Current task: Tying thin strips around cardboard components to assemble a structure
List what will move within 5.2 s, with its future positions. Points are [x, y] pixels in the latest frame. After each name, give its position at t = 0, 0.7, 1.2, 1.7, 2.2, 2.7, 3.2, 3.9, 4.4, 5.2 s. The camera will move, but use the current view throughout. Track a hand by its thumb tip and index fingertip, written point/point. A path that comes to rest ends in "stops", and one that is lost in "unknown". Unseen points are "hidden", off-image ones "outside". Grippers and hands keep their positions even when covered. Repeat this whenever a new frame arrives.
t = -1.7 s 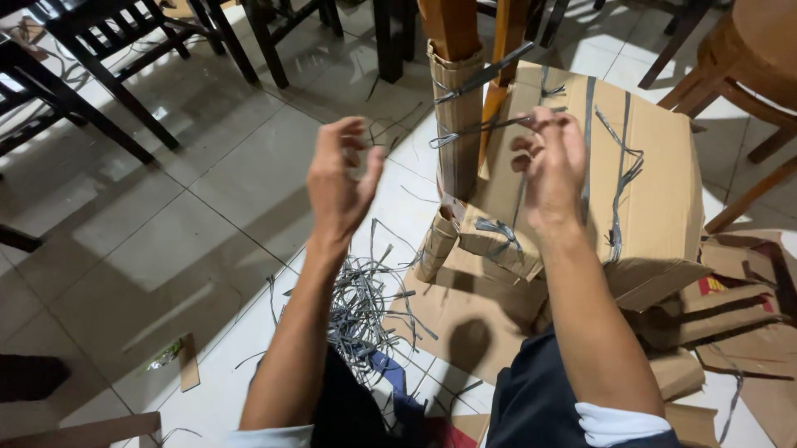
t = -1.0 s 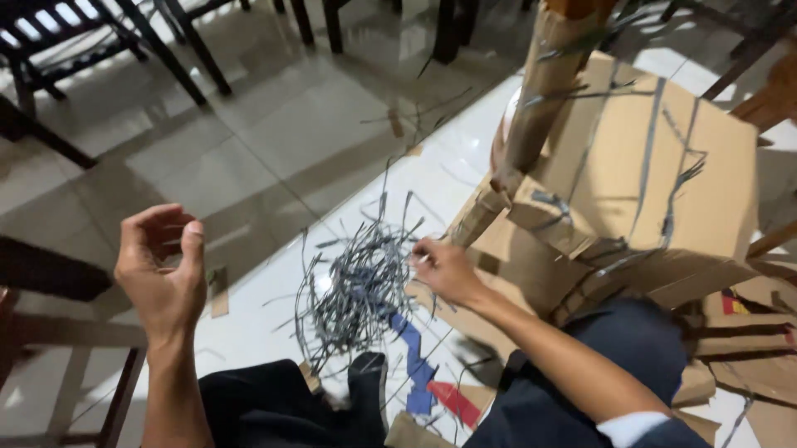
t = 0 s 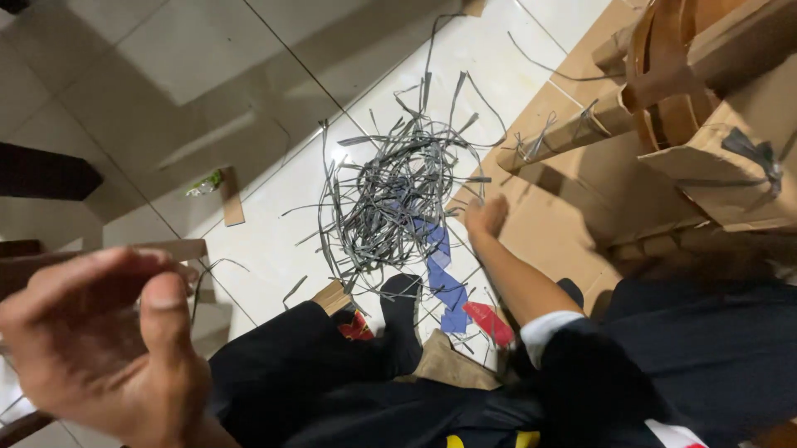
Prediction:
long grey plastic strip: hidden hidden hidden hidden [434, 130] [407, 47] [424, 68] [500, 159] [365, 154] [345, 172]
short grey plastic strip: hidden [435, 135] [287, 151] [375, 187] [241, 116] [352, 221] hidden hidden hidden hidden
left hand: [160, 264]/[105, 258] [192, 260]/[151, 234] [287, 195]/[240, 131] [372, 245]/[351, 174] [326, 204]/[320, 213] [344, 213]/[332, 224] [350, 195]/[330, 169] [476, 215]/[475, 148] [355, 137]/[349, 121] [79, 156]/[73, 134]
right hand: [471, 198]/[494, 189] [445, 142]/[446, 143] [308, 161]/[313, 150] [399, 201]/[397, 201] [442, 131]/[441, 119] [432, 57]/[431, 26] outside [603, 133]/outside [419, 195]/[395, 201] [555, 192]/[529, 211]

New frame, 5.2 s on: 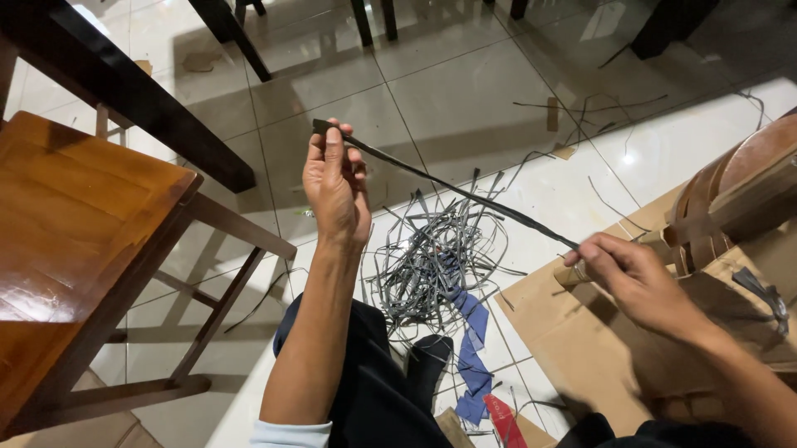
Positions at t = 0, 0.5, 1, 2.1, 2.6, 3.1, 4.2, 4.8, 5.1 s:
long grey plastic strip: [448, 187] [489, 196] [510, 193] hidden [544, 267] [526, 271] [511, 293] [511, 310] [525, 284]
left hand: [335, 133]/[336, 125] [345, 128]/[356, 123] [349, 131]/[352, 136] [508, 224]/[505, 215] [546, 273]/[544, 259] [519, 278]/[519, 269] [510, 282]/[513, 271] [516, 283]/[520, 274] [518, 290]/[523, 279]
right hand: [582, 250]/[562, 265] [632, 282]/[626, 283] [676, 248]/[684, 254] [562, 290]/[572, 248] [545, 268]/[546, 260] [537, 273]/[538, 261] [526, 276]/[523, 267] [534, 279]/[532, 265] [539, 281]/[537, 266]

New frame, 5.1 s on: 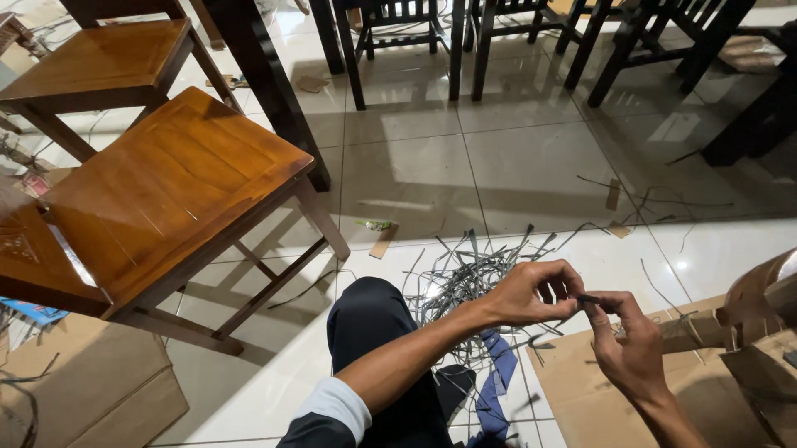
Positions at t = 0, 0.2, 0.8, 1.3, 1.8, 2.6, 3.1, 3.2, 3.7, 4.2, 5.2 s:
long grey plastic strip: [578, 305] [572, 308] [567, 320] [570, 316] [579, 327] [591, 315] [569, 315] [573, 316] [606, 331] [615, 313] [571, 268]
left hand: [572, 305]/[580, 295] [574, 305]/[580, 297] [574, 305]/[578, 298] [580, 302]/[582, 292] [587, 299]/[591, 290] [601, 283]/[600, 277] [583, 281]/[584, 276] [586, 282]/[587, 278] [620, 298]/[618, 294] [611, 285]/[610, 277] [511, 193]/[512, 196]
right hand: [590, 309]/[590, 297] [589, 309]/[590, 298] [591, 311]/[591, 299] [594, 308]/[596, 298] [601, 307]/[603, 297] [612, 289]/[612, 280] [592, 288]/[596, 282] [595, 289]/[597, 282] [626, 306]/[627, 301] [622, 294]/[625, 288] [619, 318]/[608, 316]

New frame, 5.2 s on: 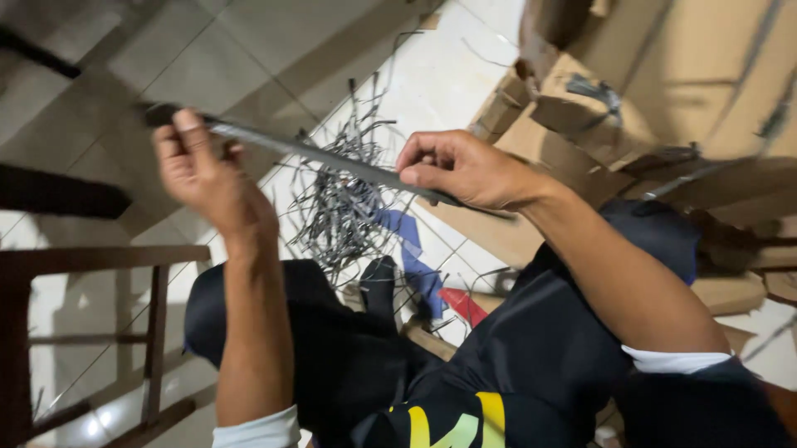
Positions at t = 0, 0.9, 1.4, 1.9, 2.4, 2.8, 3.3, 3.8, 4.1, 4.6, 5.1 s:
long grey plastic strip: [326, 158] [406, 128] outside outside outside outside [524, 9] [543, 33] [551, 19] [579, 39] [574, 7]
left hand: [184, 119]/[192, 121] [305, 50]/[311, 50] outside outside outside outside [513, 14]/[519, 3] [536, 42]/[534, 37] [555, 49]/[560, 45] [590, 22]/[603, 29] [546, 8]/outside
right hand: [403, 177]/[398, 178] [515, 183]/[520, 147] [782, 48]/[750, 83] outside outside outside [627, 20]/outside [570, 14]/[568, 14] outside [583, 41]/[556, 11] [569, 13]/[572, 14]

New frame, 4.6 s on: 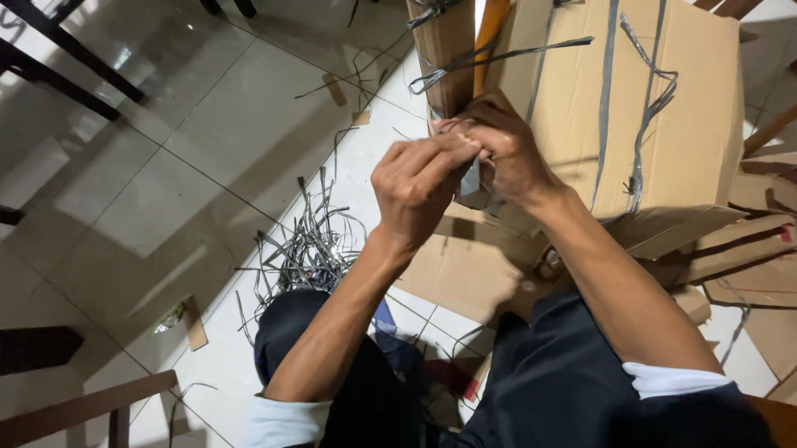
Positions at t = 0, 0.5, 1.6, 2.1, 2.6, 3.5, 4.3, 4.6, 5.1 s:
long grey plastic strip: [468, 156] [460, 128] [455, 132] [445, 134] [444, 113] [440, 116] [436, 114] [426, 121] [438, 122]
left hand: [470, 148]/[481, 152] [439, 131]/[446, 121] [445, 127]/[450, 124] [408, 123]/[423, 130] [383, 95]/[395, 102] [388, 110]/[407, 119] [435, 147]/[439, 152] [445, 135]/[450, 135] [428, 127]/[432, 106]
right hand: [472, 156]/[449, 129] [458, 133]/[461, 133] [452, 141]/[456, 137] [483, 134]/[455, 158] [524, 89]/[504, 121] [466, 117]/[464, 114] [442, 116]/[444, 115] [444, 130]/[438, 120] [452, 122]/[442, 114]

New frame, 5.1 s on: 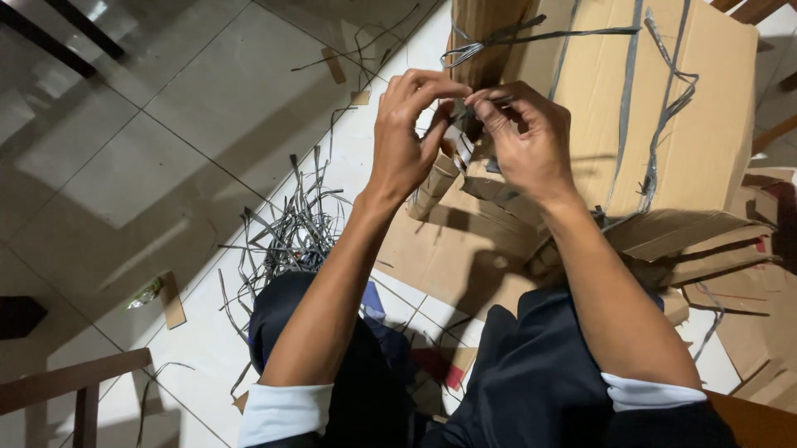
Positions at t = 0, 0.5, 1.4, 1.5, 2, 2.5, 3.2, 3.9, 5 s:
long grey plastic strip: [463, 109] [480, 104] [478, 104] stops
left hand: [453, 115]/[461, 92] [470, 107]/[465, 97] [471, 94]/[471, 105] [470, 94]/[473, 102] [452, 88]/[455, 91] [327, 166]/[323, 160] [351, 167]/[351, 159] [348, 167]/[347, 160] [359, 166]/[354, 159]
right hand: [483, 111]/[471, 102] [482, 109]/[494, 96] [479, 101]/[496, 101] [480, 102]/[493, 101] [500, 102]/[505, 102] [412, 322]/[410, 294] [416, 308]/[416, 281] [417, 303]/[418, 277] [583, 250]/[618, 217]

